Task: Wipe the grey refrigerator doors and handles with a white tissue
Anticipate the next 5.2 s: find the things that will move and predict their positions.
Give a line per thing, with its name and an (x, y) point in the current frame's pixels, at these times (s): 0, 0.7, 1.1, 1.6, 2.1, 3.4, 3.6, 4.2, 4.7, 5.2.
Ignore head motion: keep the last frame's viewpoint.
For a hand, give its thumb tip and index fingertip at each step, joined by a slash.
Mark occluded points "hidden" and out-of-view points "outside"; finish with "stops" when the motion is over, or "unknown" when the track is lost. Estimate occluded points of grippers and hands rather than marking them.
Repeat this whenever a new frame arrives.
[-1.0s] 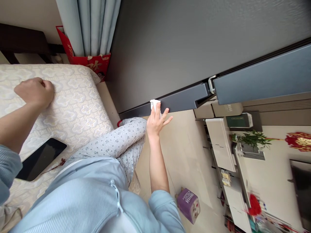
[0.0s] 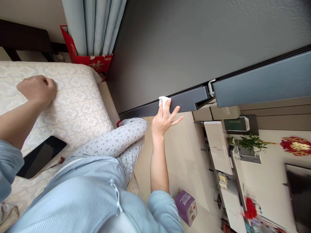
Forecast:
white tissue: (164, 102) (187, 97) (180, 98) (164, 103) (178, 100) (174, 101) (171, 102) (162, 104) (174, 102) (160, 103)
left hand: (47, 81)/(48, 84) (48, 75)/(45, 89) (49, 73)/(41, 87) (49, 78)/(47, 86) (47, 80)/(48, 84) (48, 75)/(47, 87) (47, 80)/(48, 85) (46, 82)/(48, 86) (49, 78)/(47, 88) (46, 82)/(48, 84)
right hand: (161, 111)/(161, 102) (183, 109)/(183, 97) (176, 110)/(176, 99) (161, 111)/(159, 104) (175, 111)/(174, 101) (169, 113)/(170, 103) (166, 114)/(167, 104) (159, 114)/(158, 106) (171, 114)/(170, 103) (157, 113)/(156, 106)

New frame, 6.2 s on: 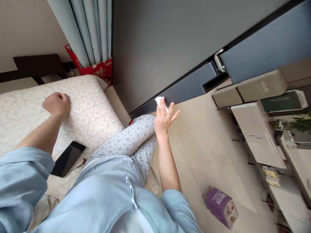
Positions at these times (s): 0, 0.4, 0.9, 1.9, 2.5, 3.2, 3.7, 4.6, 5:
white tissue: (161, 103) (154, 116) (151, 135) (155, 103) (156, 108) (154, 109) (164, 98) (156, 111) (207, 83)
left hand: (62, 96)/(64, 99) (78, 99)/(77, 105) (150, 134)/(150, 136) (161, 110)/(153, 109) (159, 111)/(156, 111) (150, 115)/(154, 113) (166, 106)/(160, 102) (160, 111)/(151, 113) (211, 91)/(185, 92)
right hand: (160, 110)/(157, 102) (155, 123)/(153, 112) (153, 135)/(148, 129) (165, 141)/(169, 138) stops

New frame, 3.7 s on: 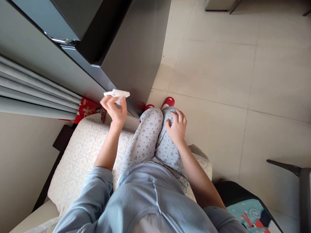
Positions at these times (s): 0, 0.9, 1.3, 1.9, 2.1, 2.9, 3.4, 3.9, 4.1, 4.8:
white tissue: (117, 95) (129, 107) (97, 63) (127, 101) (129, 106) (102, 71) (122, 98) (117, 92) (104, 78) (125, 102)
left hand: (124, 99)/(120, 100) (132, 104)/(128, 112) (105, 64)/(101, 85) (130, 99)/(126, 110) (133, 105)/(128, 114) (110, 69)/(106, 91) (127, 96)/(124, 108) (121, 91)/(118, 104) (112, 76)/(106, 94) (130, 99)/(124, 110)

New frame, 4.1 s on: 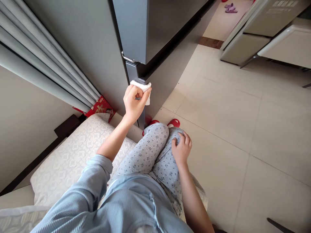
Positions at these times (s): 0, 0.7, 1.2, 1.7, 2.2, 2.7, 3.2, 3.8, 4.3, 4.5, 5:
white tissue: (142, 87) (142, 110) (143, 102) (143, 102) (143, 115) (144, 83) (144, 105) (142, 117) (141, 81) (142, 87) (144, 115)
left hand: (149, 88)/(137, 100) (148, 109)/(139, 116) (148, 102)/(140, 110) (148, 101)/(140, 110) (147, 116)/(141, 122) (149, 87)/(141, 96) (148, 105)/(140, 113) (145, 118)/(141, 123) (149, 84)/(136, 94) (149, 89)/(138, 99) (146, 115)/(140, 120)

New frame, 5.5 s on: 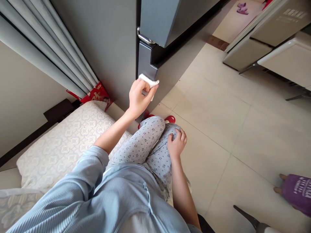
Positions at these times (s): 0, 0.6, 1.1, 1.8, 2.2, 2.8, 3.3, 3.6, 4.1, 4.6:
white tissue: (150, 82) (151, 84) (143, 108) (151, 74) (150, 84) (145, 107) (153, 79) (155, 74) (146, 102) (145, 108)
left hand: (156, 86)/(145, 94) (156, 85)/(146, 94) (145, 110)/(140, 114) (157, 77)/(146, 88) (155, 85)/(145, 94) (147, 107)/(140, 113) (158, 79)/(145, 90) (158, 75)/(146, 85) (148, 102)/(141, 108) (147, 106)/(140, 113)

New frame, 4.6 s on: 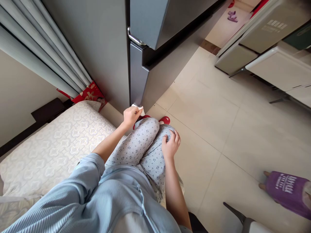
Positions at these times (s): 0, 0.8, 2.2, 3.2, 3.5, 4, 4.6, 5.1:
white tissue: (139, 109) (144, 88) (146, 81) (140, 108) (149, 69) (144, 91) (138, 113) (149, 70)
left hand: (141, 108)/(134, 114) (145, 88)/(137, 98) (149, 81)/(138, 91) (141, 107)/(135, 113) (152, 71)/(139, 84) (146, 91)/(138, 99) (140, 113)/(135, 118) (152, 76)/(140, 85)

